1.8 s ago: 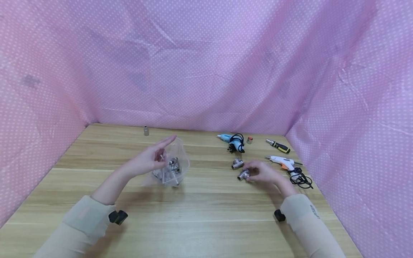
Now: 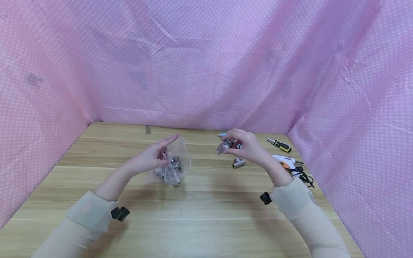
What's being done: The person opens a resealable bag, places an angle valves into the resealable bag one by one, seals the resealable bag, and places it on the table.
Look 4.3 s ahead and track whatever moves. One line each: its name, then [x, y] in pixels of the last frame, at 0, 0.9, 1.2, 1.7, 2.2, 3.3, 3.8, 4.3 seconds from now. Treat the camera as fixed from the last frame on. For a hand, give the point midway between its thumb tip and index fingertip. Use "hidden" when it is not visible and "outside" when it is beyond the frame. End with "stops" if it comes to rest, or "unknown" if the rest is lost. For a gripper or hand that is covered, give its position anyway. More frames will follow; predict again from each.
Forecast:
metal angle valve: [224, 146] [184, 156] [182, 160] hidden hidden hidden hidden hidden
right hand: [222, 147] [180, 156] [179, 161] [188, 157] [217, 155] [238, 163] stops

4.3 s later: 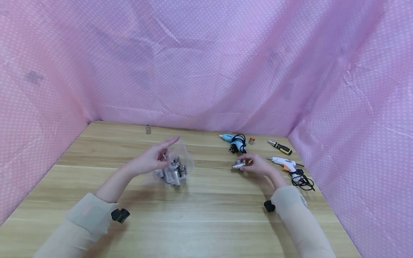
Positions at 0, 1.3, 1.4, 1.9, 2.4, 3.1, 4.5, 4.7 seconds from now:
clear resealable bag of valves: [174, 166] [175, 165] [174, 164] [174, 166] [175, 168] [176, 166] [182, 165] [187, 163]
metal angle valve: [239, 165] [208, 146] [201, 145] [190, 160] hidden hidden hidden hidden
left hand: [172, 151] [173, 150] [174, 150] [173, 152] [174, 153] [176, 152] [164, 135] [163, 133]
right hand: [238, 166] [205, 146] [200, 146] [183, 161] [187, 166] [176, 187] [204, 165] [210, 151]

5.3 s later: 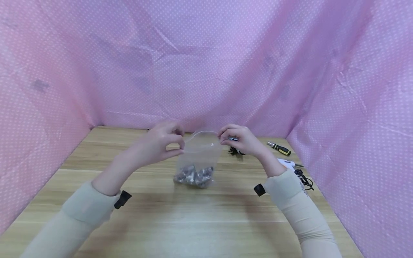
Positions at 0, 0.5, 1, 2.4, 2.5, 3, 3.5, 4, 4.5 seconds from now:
clear resealable bag of valves: [197, 160] [204, 162] [208, 160] [207, 164] [208, 164] [207, 162] [208, 163] stops
left hand: [180, 152] [179, 141] [185, 140] [191, 141] [191, 142] [194, 142] [196, 144] [194, 147] [191, 147]
right hand: [220, 143] [230, 142] [237, 140] [195, 142] [196, 142] [203, 142] [208, 145] [210, 148] [219, 147]

